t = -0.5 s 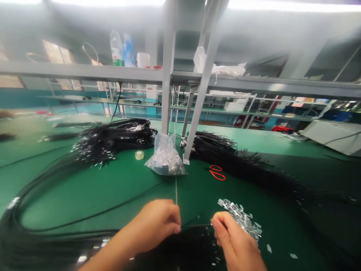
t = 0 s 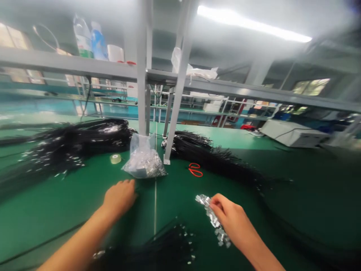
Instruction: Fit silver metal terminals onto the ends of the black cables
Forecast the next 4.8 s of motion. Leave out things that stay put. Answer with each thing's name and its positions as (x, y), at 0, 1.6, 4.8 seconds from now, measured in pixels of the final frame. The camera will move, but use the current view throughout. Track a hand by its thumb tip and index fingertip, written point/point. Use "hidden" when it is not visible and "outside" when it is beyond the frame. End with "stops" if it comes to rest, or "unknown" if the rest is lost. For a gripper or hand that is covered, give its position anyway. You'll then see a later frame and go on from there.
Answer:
silver metal terminal: hidden (213, 229) (128, 215)
right hand: (211, 206)/(209, 211) (216, 228)/(213, 225) (200, 237)/(201, 237)

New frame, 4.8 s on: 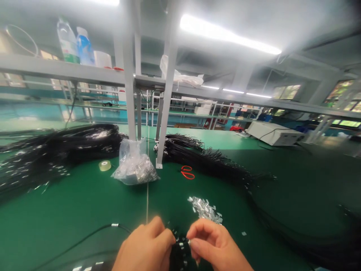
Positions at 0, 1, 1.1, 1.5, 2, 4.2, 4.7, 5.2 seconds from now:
single black cable: (179, 242) (177, 230) (154, 236) (113, 244) (119, 249) hidden hidden hidden
silver metal terminal: (189, 242) (165, 239) (170, 231) (118, 243) (109, 252) hidden hidden hidden
left hand: (161, 241)/(173, 248) (144, 256)/(156, 239) (129, 253)/(141, 238) (94, 262)/(116, 220) (106, 268)/(120, 239) unknown
right hand: (188, 240)/(189, 240) (168, 237)/(171, 234) (168, 230)/(172, 228) (115, 243)/(124, 243) (125, 235)/(131, 239) unknown

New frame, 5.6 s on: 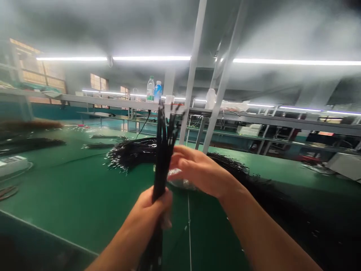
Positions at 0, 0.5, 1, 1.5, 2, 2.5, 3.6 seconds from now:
bundle of black cables: (159, 192) (151, 193) (59, 193) hidden outside outside (81, 144)
left hand: (173, 186)/(169, 200) (159, 184)/(157, 195) (100, 151)/(114, 158) (93, 138)/(89, 158) (71, 185)/(71, 189) (46, 175)/(65, 178) (106, 211)/(98, 213)
right hand: (171, 162)/(170, 162) (186, 195)/(184, 198) (86, 125)/(104, 139) (3, 97)/(38, 119) (13, 87)/(20, 97) (55, 105)/(56, 110) (103, 112)/(100, 113)

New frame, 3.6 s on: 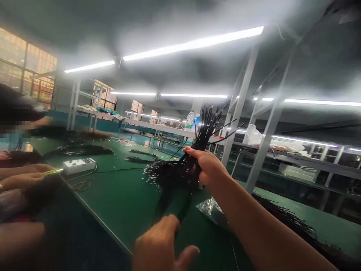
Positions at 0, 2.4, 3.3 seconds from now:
bundle of black cables: (189, 177) (197, 172) (190, 169)
left hand: (183, 236)/(177, 236) (174, 222)/(184, 229) (187, 232)/(183, 229)
right hand: (185, 149)/(184, 150) (191, 122)/(189, 127) (189, 134)/(191, 138)

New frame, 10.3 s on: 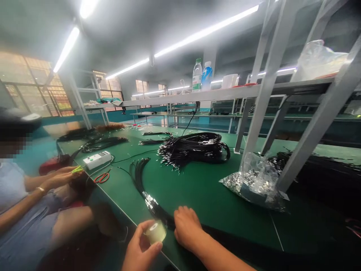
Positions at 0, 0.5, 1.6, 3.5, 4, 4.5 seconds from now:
roll of clear tape: (156, 233) (151, 227) (167, 231) hidden (175, 216) hidden
bundle of black cables: (168, 221) (166, 220) (170, 212) (173, 217) (170, 227) (170, 232)
left hand: (160, 238)/(155, 223) (156, 231)/(151, 219) (171, 230)/(165, 222) unknown
right hand: (177, 227)/(177, 220) (173, 227)/(175, 220) (170, 212)/(173, 219) (184, 220)/(185, 224) (184, 240)/(179, 236) (185, 244)/(176, 236)

